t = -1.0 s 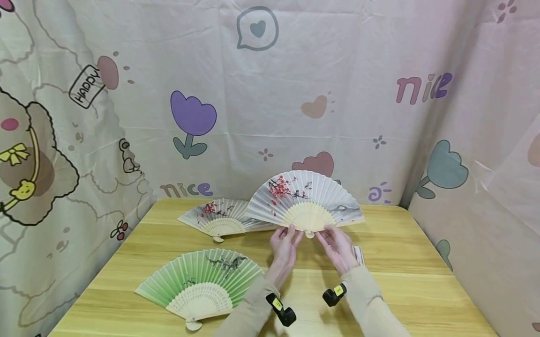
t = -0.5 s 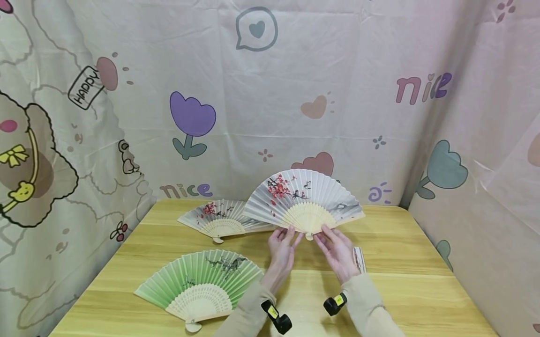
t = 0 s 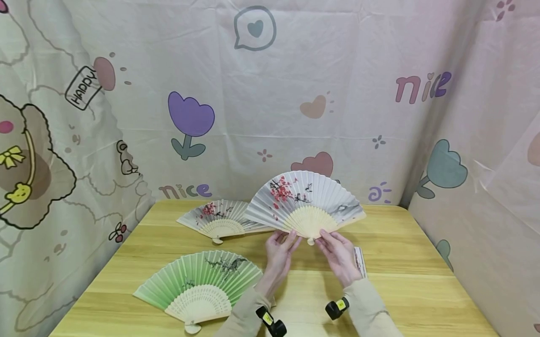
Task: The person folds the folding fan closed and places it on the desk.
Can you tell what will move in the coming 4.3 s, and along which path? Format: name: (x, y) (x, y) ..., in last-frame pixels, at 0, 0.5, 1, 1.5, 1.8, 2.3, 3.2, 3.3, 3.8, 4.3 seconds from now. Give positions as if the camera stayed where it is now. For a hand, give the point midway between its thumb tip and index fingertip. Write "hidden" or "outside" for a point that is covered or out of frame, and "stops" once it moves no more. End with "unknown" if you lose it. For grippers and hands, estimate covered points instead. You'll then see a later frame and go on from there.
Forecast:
white folding fan with red blossoms: (306, 204) (310, 207) (310, 213) (309, 216) (307, 219) (307, 219) (307, 225) stops
right hand: (319, 234) (324, 238) (325, 244) (324, 246) (322, 247) (321, 247) (324, 248) (324, 248) (323, 251) (319, 253)

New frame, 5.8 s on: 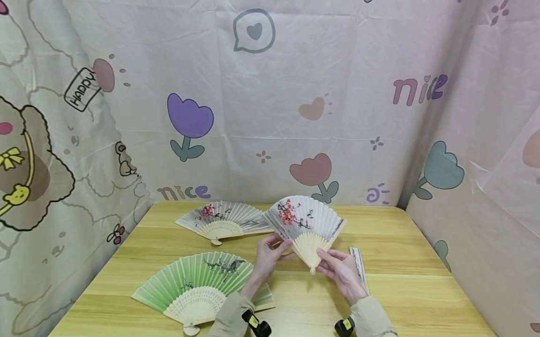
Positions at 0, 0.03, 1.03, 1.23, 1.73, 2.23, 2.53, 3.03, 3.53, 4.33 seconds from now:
white folding fan with red blossoms: (306, 230) (306, 230) (306, 233) (305, 234) (305, 235) (305, 237) (305, 236) (304, 238) stops

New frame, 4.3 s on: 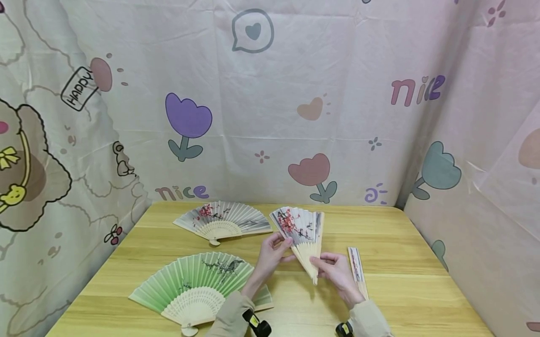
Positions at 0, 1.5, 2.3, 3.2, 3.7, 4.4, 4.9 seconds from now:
white folding fan with red blossoms: (301, 241) (301, 244) (300, 246) (301, 249) (301, 250) stops
right hand: (307, 262) (304, 266) (302, 272) (301, 275) (301, 279) stops

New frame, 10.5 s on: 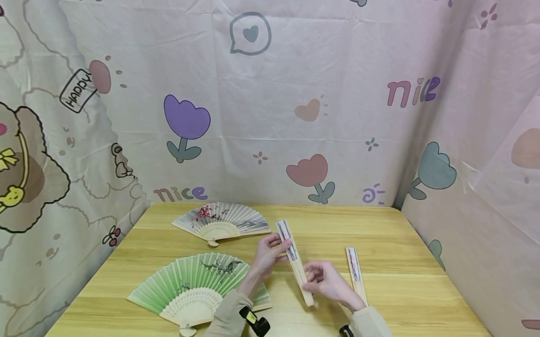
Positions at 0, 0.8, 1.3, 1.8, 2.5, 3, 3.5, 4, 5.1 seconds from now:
white folding fan with red blossoms: (295, 261) (306, 261) (314, 258) (321, 261) (325, 269) (326, 272) (328, 277) (330, 279) (331, 283)
left hand: (286, 243) (293, 240) (304, 237) (311, 240) (316, 249) (315, 253) (318, 257) (319, 260) (318, 265)
right hand: (297, 284) (309, 285) (319, 284) (325, 285) (327, 292) (330, 296) (332, 300) (333, 301) (336, 301)

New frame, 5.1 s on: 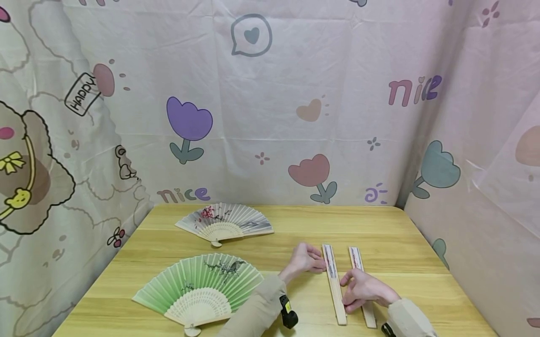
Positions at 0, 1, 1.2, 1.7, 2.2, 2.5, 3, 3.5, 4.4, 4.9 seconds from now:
left hand: (321, 264) (313, 259) (312, 256) (307, 255) (291, 250) (270, 247) (222, 251) (178, 264) (153, 284) (154, 282)
right hand: (340, 300) (336, 292) (334, 288) (325, 280) (311, 275) (297, 275) (272, 280) (262, 287) (260, 294) (260, 295)

